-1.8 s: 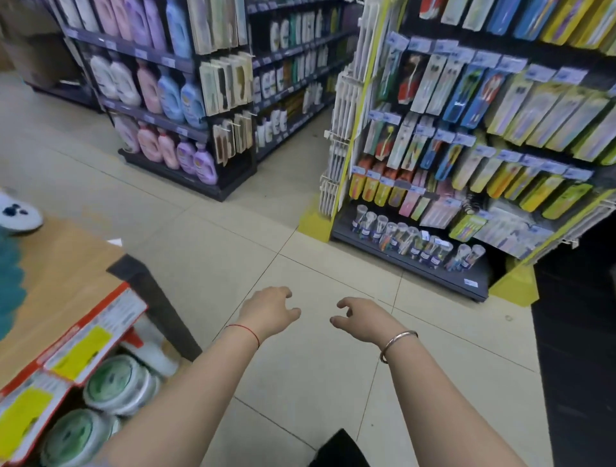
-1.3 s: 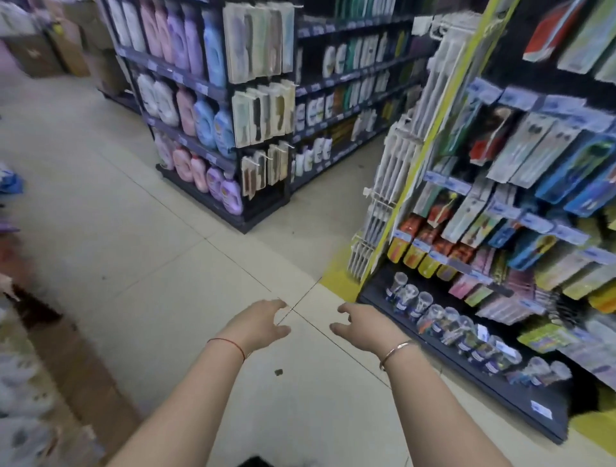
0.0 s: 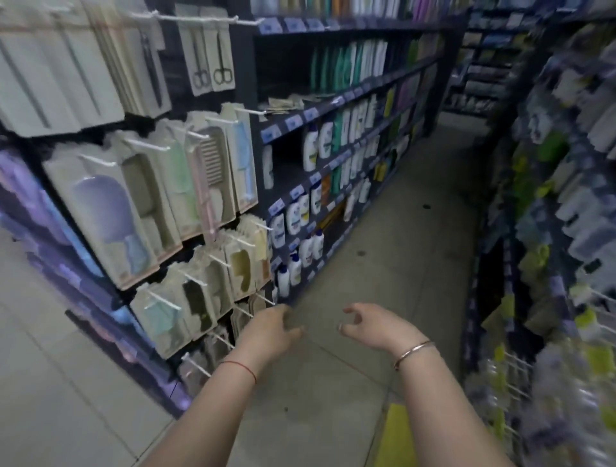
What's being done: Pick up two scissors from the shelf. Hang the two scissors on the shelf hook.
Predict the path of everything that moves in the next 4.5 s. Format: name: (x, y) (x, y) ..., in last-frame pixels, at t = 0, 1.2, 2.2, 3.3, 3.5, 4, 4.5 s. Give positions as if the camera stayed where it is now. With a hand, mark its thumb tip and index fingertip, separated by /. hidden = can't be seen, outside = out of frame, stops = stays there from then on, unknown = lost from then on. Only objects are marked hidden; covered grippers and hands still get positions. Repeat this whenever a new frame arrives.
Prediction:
carded small scissors: hidden hidden (296, 93) (283, 93) (281, 88) (298, 78) (296, 75)
carded small scissors: hidden (288, 103) (288, 103) (290, 99) (289, 94) (299, 86) (303, 78)
left hand: (305, 328)/(290, 315) (329, 144)/(320, 143) (307, 94)/(296, 94) (288, 103)/(261, 82) (282, 96)/(267, 83) (295, 88)/(292, 78) (291, 90)/(288, 76)
right hand: (339, 327)/(345, 311) (339, 140)/(336, 138) (319, 96)/(310, 94) (294, 102)/(292, 94) (294, 98)/(292, 94) (306, 92)/(304, 88) (314, 88)/(308, 84)

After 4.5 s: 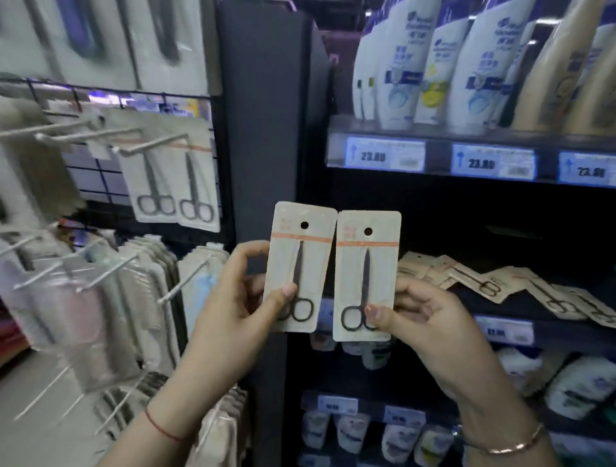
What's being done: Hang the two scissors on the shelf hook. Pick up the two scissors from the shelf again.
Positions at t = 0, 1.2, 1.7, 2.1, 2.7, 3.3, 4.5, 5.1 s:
carded small scissors: (299, 267) (51, 194) (38, 190) (40, 190) (111, 179) (119, 172) (134, 174) (134, 174)
carded small scissors: (366, 275) (128, 208) (126, 207) (127, 203) (173, 184) (185, 179) (184, 173) (184, 173)
left hand: (293, 286)/(286, 259) (62, 218)/(45, 174) (40, 220)/(22, 171) (39, 216)/(28, 171) (113, 196)/(91, 171) (125, 186)/(95, 164) (139, 381)/(154, 351) (376, 368)/(374, 352)
right hand: (370, 314)/(362, 296) (128, 248)/(136, 217) (131, 245)/(137, 215) (133, 241)/(137, 213) (174, 215)/(189, 199) (185, 207)/(199, 195) (241, 361)/(249, 336) (442, 365)/(437, 345)

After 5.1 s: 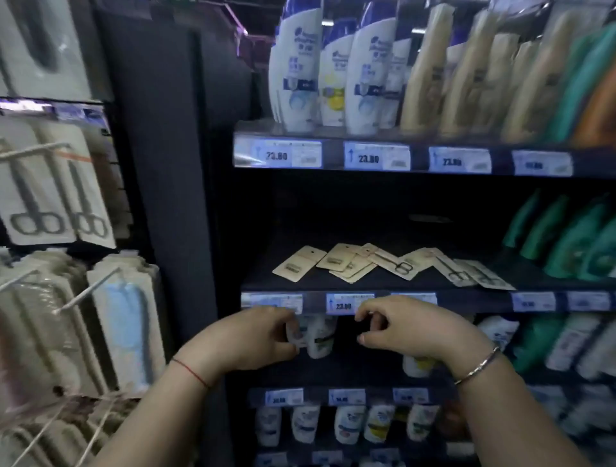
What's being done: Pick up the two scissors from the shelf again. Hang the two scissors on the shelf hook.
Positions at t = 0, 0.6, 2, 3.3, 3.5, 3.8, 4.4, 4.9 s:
carded small scissors: (341, 257) (341, 257) (355, 256) (292, 256) (208, 254) (33, 246) outside outside
carded small scissors: (387, 260) (387, 260) (394, 250) (344, 254) (277, 256) (133, 257) outside outside
left hand: (297, 348)/(298, 334) (377, 267)/(370, 262) (358, 255)/(355, 246) (293, 277)/(290, 253) (207, 281)/(201, 258) (37, 279)/(32, 247) outside outside
right hand: (353, 336)/(352, 320) (417, 270)/(415, 267) (399, 260)/(406, 257) (343, 283)/(339, 272) (279, 291)/(276, 277) (147, 296)/(144, 284) (5, 261)/outside (14, 253)/(6, 242)

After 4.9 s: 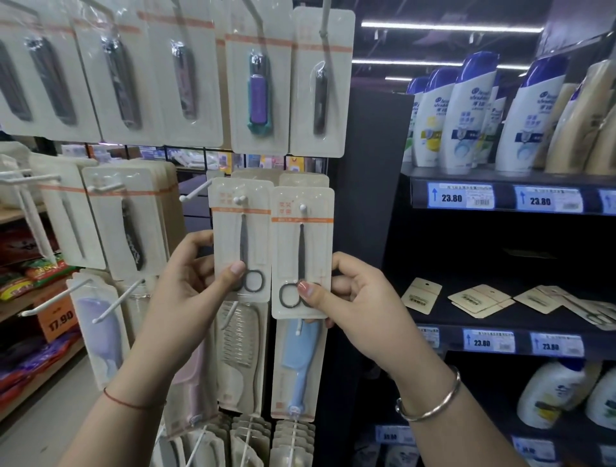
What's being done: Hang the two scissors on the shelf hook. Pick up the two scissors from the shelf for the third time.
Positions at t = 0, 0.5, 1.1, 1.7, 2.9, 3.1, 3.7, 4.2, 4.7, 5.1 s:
carded small scissors: (242, 240) (252, 225) stops
carded small scissors: (302, 252) (305, 229) stops
carded small scissors: (542, 299) (542, 299) (542, 299) (542, 299) (542, 299) (542, 299) (547, 296) (542, 298) (537, 283) (526, 276)
left hand: (242, 263)/(237, 239) (251, 244)/(243, 228) (251, 249)/(246, 234) (264, 360)/(253, 353) (586, 338)/(569, 329) (589, 324)/(576, 317) (571, 308)/(547, 293) (554, 309)/(536, 278) (553, 301)/(532, 264) (540, 293)/(518, 259)
right hand: (299, 284)/(298, 274) (304, 258)/(303, 252) (302, 254)/(306, 253) (349, 341)/(348, 327) outside outside outside outside outside outside

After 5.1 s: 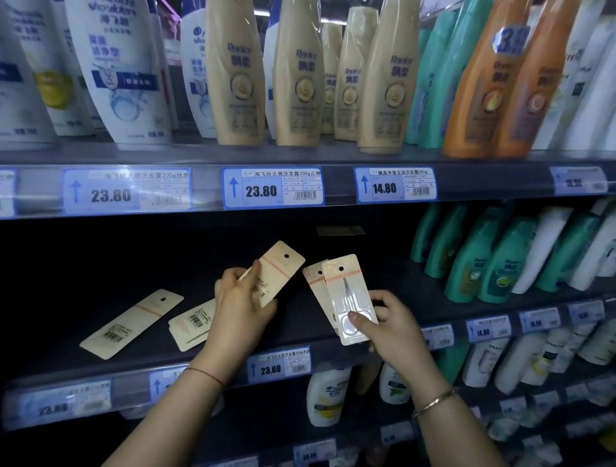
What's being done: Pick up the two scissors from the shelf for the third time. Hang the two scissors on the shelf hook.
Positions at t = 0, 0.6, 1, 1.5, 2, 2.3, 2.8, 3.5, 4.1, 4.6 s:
carded small scissors: (272, 274) (256, 308) (50, 384) hidden hidden hidden hidden outside outside outside
carded small scissors: (349, 299) (306, 320) (157, 374) outside hidden outside outside outside outside outside
left hand: (274, 298)/(256, 256) (257, 327)/(264, 349) (26, 438)/(22, 408) unknown
right hand: (351, 314)/(358, 299) (303, 347)/(310, 330) (137, 422)/(151, 397) unknown

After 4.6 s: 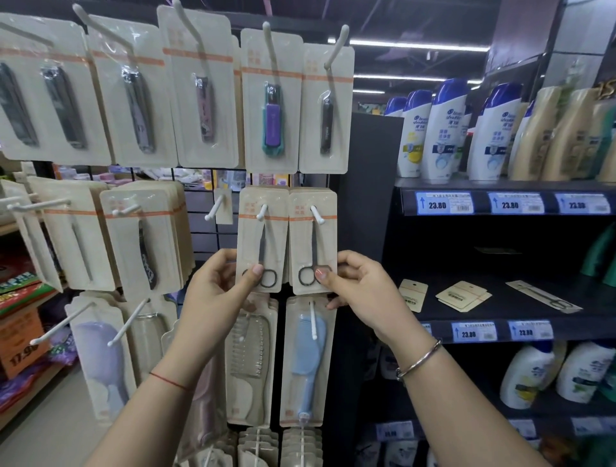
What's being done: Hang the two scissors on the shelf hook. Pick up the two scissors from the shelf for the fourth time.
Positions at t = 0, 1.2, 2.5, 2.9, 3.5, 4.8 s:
carded small scissors: (314, 242) (298, 236) hidden hidden hidden hidden
carded small scissors: (462, 295) (462, 295) (467, 291) (474, 284) (433, 277) (443, 275)
carded small scissors: hidden hidden (480, 299) (480, 299) (467, 298) (474, 285)
left hand: (258, 267)/(256, 264) (422, 399)/(403, 383) (479, 304)/(456, 284) (481, 295)/(462, 278) (440, 290)/(425, 273) (451, 290)/(437, 275)
right hand: (317, 272)/(317, 269) (477, 404)/(463, 378) (504, 298)/(500, 292) (513, 299)/(509, 292) (472, 311)/(459, 290) (481, 279)/(476, 278)

